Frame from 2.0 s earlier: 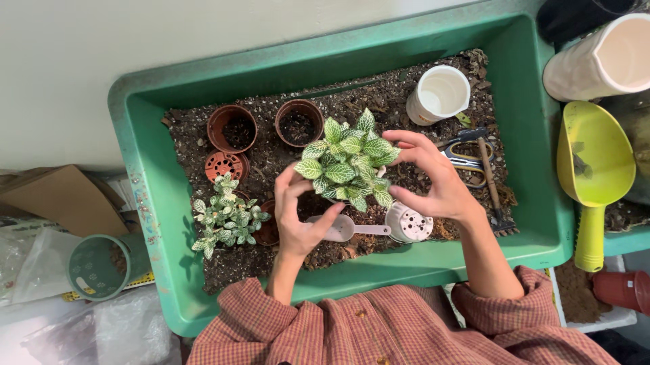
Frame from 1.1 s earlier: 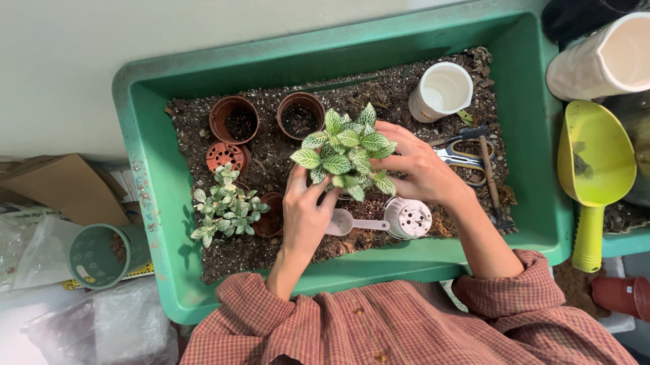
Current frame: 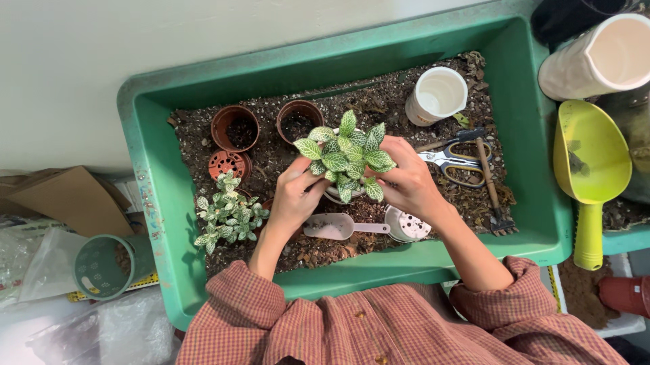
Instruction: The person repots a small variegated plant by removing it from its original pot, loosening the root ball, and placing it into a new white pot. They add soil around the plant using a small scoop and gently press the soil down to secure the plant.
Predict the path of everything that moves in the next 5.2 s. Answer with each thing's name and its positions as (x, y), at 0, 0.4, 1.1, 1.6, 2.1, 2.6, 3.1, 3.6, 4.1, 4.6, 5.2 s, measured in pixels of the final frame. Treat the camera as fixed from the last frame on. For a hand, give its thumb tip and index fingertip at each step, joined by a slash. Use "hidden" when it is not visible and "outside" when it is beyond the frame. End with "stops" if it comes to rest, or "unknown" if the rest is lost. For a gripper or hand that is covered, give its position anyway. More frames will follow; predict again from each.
variegated plant in white pot: (346, 158) (346, 160) (348, 161) (344, 162) (346, 166) (348, 161) (348, 161) (347, 160) (341, 158) (357, 166) (349, 161)
left hand: (327, 181)/(328, 170) (324, 179)/(330, 163) (327, 176)/(331, 171) (325, 197)/(326, 177) (327, 204)/(328, 186) (285, 188)/(277, 170) (301, 160)/(302, 137) (299, 171)/(304, 151) (306, 170)/(302, 161) (282, 164)/(288, 165) (321, 174)/(302, 179)
right hand: (378, 181)/(368, 170) (377, 185)/(369, 173) (374, 189)/(367, 177) (375, 197)/(368, 176) (365, 196)/(364, 182) (421, 189)/(427, 168) (399, 186)/(404, 157) (384, 185)/(379, 168) (386, 185)/(385, 162) (398, 181)/(396, 162) (400, 176)/(400, 158)

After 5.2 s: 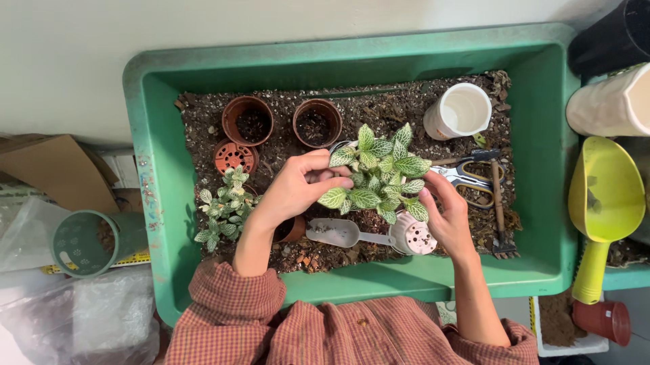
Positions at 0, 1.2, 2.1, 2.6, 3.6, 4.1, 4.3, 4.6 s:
variegated plant in white pot: (377, 172) (383, 170) (383, 170) (375, 171) (371, 168) (370, 166) (369, 167) (366, 162)
left hand: (346, 182)/(324, 184) (370, 202)/(368, 185) (337, 189)/(332, 174) (354, 201)/(332, 166) (375, 207)/(353, 157) (380, 201)/(362, 163) (381, 200)/(359, 159) (379, 200)/(358, 158)
right hand: (421, 191)/(423, 172) (440, 192)/(436, 172) (427, 188)/(430, 161) (397, 188)/(400, 163) (390, 186)/(395, 156) stops

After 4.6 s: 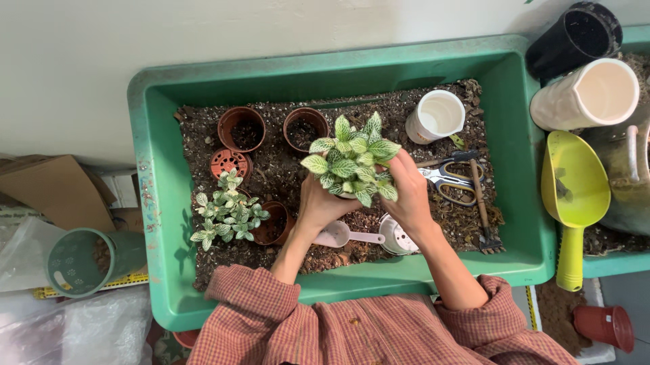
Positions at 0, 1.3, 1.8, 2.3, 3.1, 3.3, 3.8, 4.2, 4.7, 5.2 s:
left hand: (367, 199)/(346, 161) (353, 194)/(356, 179) (331, 192)/(330, 182) (327, 207)/(333, 199) (341, 205)/(339, 199) (341, 219)/(344, 212) (349, 227)/(346, 219) (324, 200)/(320, 196) (350, 204)/(351, 198) (330, 183)/(330, 186)
right hand: (380, 185)/(379, 154) (430, 191)/(431, 181) (403, 214)/(396, 210) (364, 229)/(363, 197) (387, 222)/(380, 200) (388, 222)/(381, 202) (390, 222)/(383, 202) (385, 227)/(381, 218) (362, 244)/(357, 227) (373, 227)/(373, 215)

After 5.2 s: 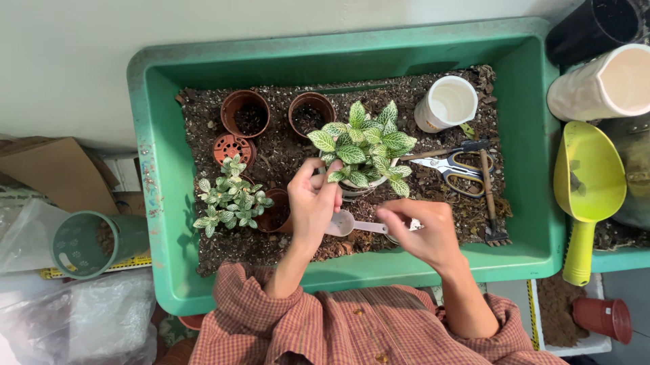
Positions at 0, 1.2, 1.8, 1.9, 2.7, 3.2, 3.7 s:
variegated plant in white pot: (362, 150) (368, 149) (367, 149) (369, 150) (367, 151) (380, 151) (369, 154)
left hand: (338, 168)/(338, 171) (357, 186)/(351, 181) (359, 184)/(353, 180) (356, 189)/(350, 191) (353, 189)/(347, 176) (347, 155)/(347, 138) (344, 161)/(344, 145)
right hand: (381, 213)/(382, 201) (393, 185)/(395, 172) (395, 183)/(402, 170) (396, 182)/(404, 169) (392, 190)/(402, 162) (441, 171)/(446, 145) (394, 174)/(391, 153)

